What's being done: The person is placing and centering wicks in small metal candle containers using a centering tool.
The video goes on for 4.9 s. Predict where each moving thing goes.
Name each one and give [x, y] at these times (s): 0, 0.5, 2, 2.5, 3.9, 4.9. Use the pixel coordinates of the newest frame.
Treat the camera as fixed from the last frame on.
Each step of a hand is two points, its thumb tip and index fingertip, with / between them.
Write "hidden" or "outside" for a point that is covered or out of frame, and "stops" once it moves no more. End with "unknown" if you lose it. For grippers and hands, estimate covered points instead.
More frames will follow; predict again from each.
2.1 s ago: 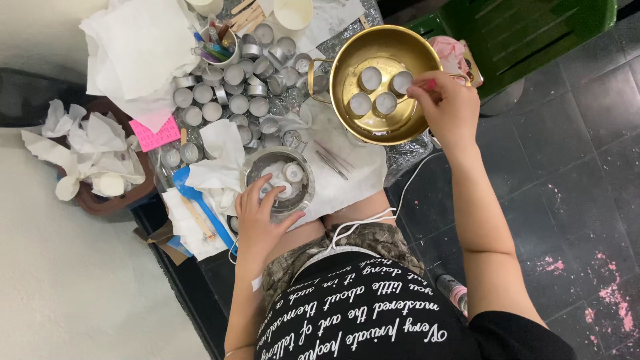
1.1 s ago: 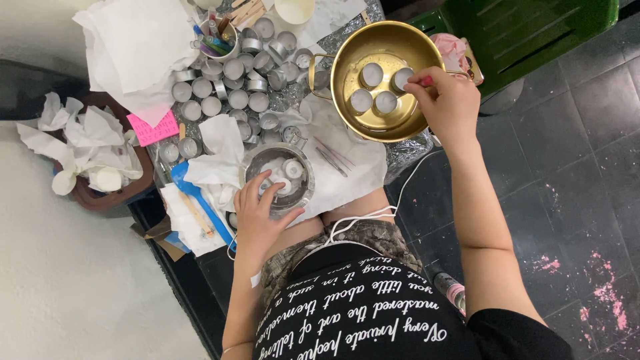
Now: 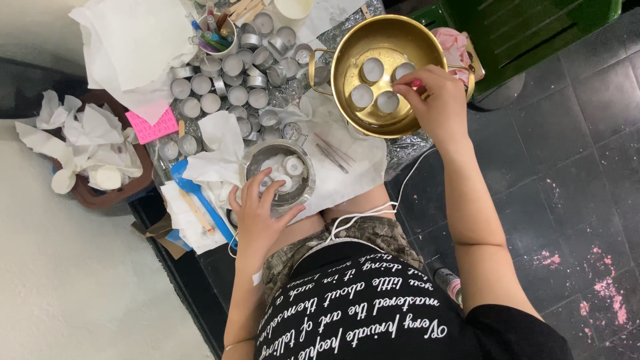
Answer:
red-handled metal needle tool: [412, 85] [415, 81] [414, 94] [414, 95] [414, 96] [421, 97]
left hand: [304, 208]/[282, 185] [299, 187]/[281, 166] [312, 68]/[304, 50] [310, 69]/[304, 52] stops
right hand: [396, 88]/[400, 81] [399, 85]/[407, 67] [412, 94]/[419, 87] [419, 93]/[414, 80] [414, 95]/[421, 88] [429, 92]/[425, 83]

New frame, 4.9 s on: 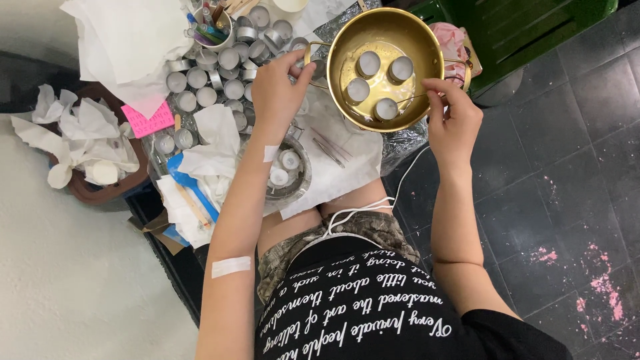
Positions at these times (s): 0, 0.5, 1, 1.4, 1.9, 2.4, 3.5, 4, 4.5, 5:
red-handled metal needle tool: [424, 95] [413, 101] [414, 97] [419, 96] [409, 94] [420, 92] [404, 77] [386, 71] [388, 75] [394, 76]
tealight candle in metal cup: [386, 109] [382, 105] [381, 105] [384, 97] [380, 93] [384, 101] [389, 107] stops
right hand: [432, 90]/[428, 81] [418, 98]/[415, 90] [408, 91]/[417, 86] [414, 92]/[424, 87] [401, 92]/[414, 91] [420, 89]/[420, 79] [399, 75]/[397, 69] [381, 71]/[379, 65] [385, 72]/[383, 68] [393, 73]/[391, 69]

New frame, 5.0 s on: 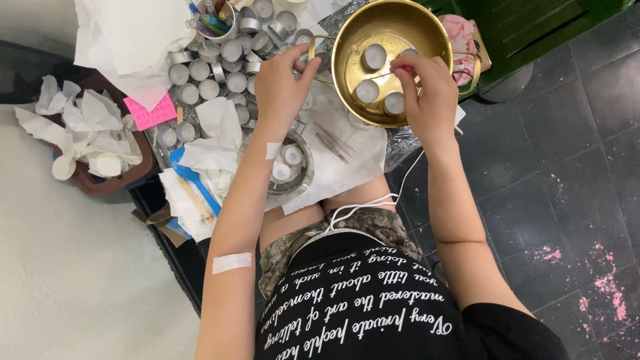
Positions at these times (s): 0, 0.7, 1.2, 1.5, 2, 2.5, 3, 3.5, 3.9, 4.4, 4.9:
red-handled metal needle tool: [399, 71] [396, 72] [398, 72] [387, 75] [385, 75] [385, 71] [392, 67] [377, 73] [384, 68] [417, 45] [401, 43]
right hand: [398, 69]/[396, 64] [393, 70]/[392, 65] [396, 70]/[394, 64] [385, 75]/[384, 68] [383, 75]/[382, 70] [383, 68]/[385, 66] [386, 64]/[393, 59] [370, 73]/[377, 68] [373, 66]/[389, 65] [426, 35]/[426, 33] [396, 41]/[407, 44]

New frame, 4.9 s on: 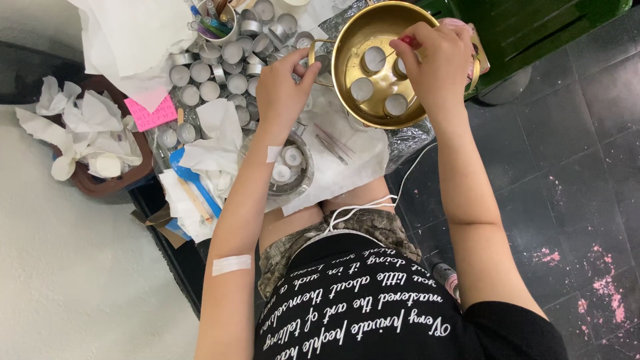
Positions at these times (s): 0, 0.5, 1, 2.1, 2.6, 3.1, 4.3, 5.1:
red-handled metal needle tool: [401, 45] [407, 39] [446, 47] [449, 66] [422, 86] [417, 83] [396, 77] [396, 78]
tealight candle in metal cup: [396, 104] [396, 104] [396, 104] [396, 104] [394, 91] [390, 86] [379, 80] [381, 97]
right hand: [396, 43]/[407, 46] [408, 30]/[413, 38] [461, 32]/[459, 37] [449, 62]/[453, 66] [420, 81]/[426, 78] [413, 79]/[422, 78] [390, 72]/[400, 73] [392, 65]/[400, 65]

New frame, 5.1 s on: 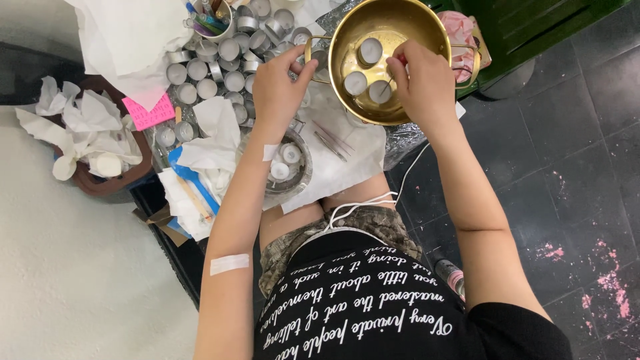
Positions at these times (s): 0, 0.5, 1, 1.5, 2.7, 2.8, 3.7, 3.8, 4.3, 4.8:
red-handled metal needle tool: [395, 72] [410, 80] [411, 92] [420, 103] [425, 99] [423, 104] [438, 92] [441, 91] [438, 90] [434, 92]
tealight candle in metal cup: [380, 92] [390, 92] [392, 100] [403, 98] [399, 96] [400, 95] [408, 86] [409, 83] [404, 87] [401, 92]
right hand: [391, 59]/[399, 59] [409, 73]/[413, 67] [411, 89]/[405, 75] [411, 106]/[416, 93] [428, 99]/[423, 84] [423, 108]/[418, 96] [445, 88]/[453, 96] [446, 82]/[455, 97] [444, 80]/[457, 99] [437, 90]/[443, 85]

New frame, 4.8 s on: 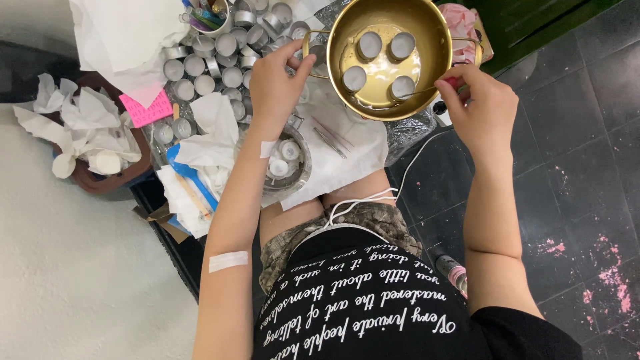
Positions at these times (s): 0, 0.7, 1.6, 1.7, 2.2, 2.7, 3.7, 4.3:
red-handled metal needle tool: [437, 87] [418, 80] [419, 60] [424, 60] [424, 53] [409, 40] [419, 53] [459, 73]
tealight candle in metal cup: [370, 45] [370, 45] [370, 45] [370, 45] [370, 45] [370, 45] [367, 60] [363, 61]
tealight candle in metal cup: [355, 78] [355, 78] [379, 68] [381, 67] [370, 82] stops
tealight candle in metal cup: [403, 87] [389, 89] stops
tealight candle in metal cup: [402, 45] [402, 45] [402, 45] [402, 45] [396, 48] [392, 57] [391, 60] [386, 68]
left hand: [313, 58]/[306, 41] [313, 58]/[306, 40] [314, 58]/[305, 40] [314, 58]/[307, 40] [314, 59]/[308, 43] [314, 59]/[307, 43] [314, 58]/[307, 44] [272, 101]/[269, 86]
right hand: [439, 85]/[446, 80] [421, 77]/[427, 68] [420, 61]/[425, 58] [429, 59]/[433, 55] [430, 54]/[432, 53] [415, 42]/[416, 40] [424, 56]/[426, 52] [454, 69]/[463, 65]

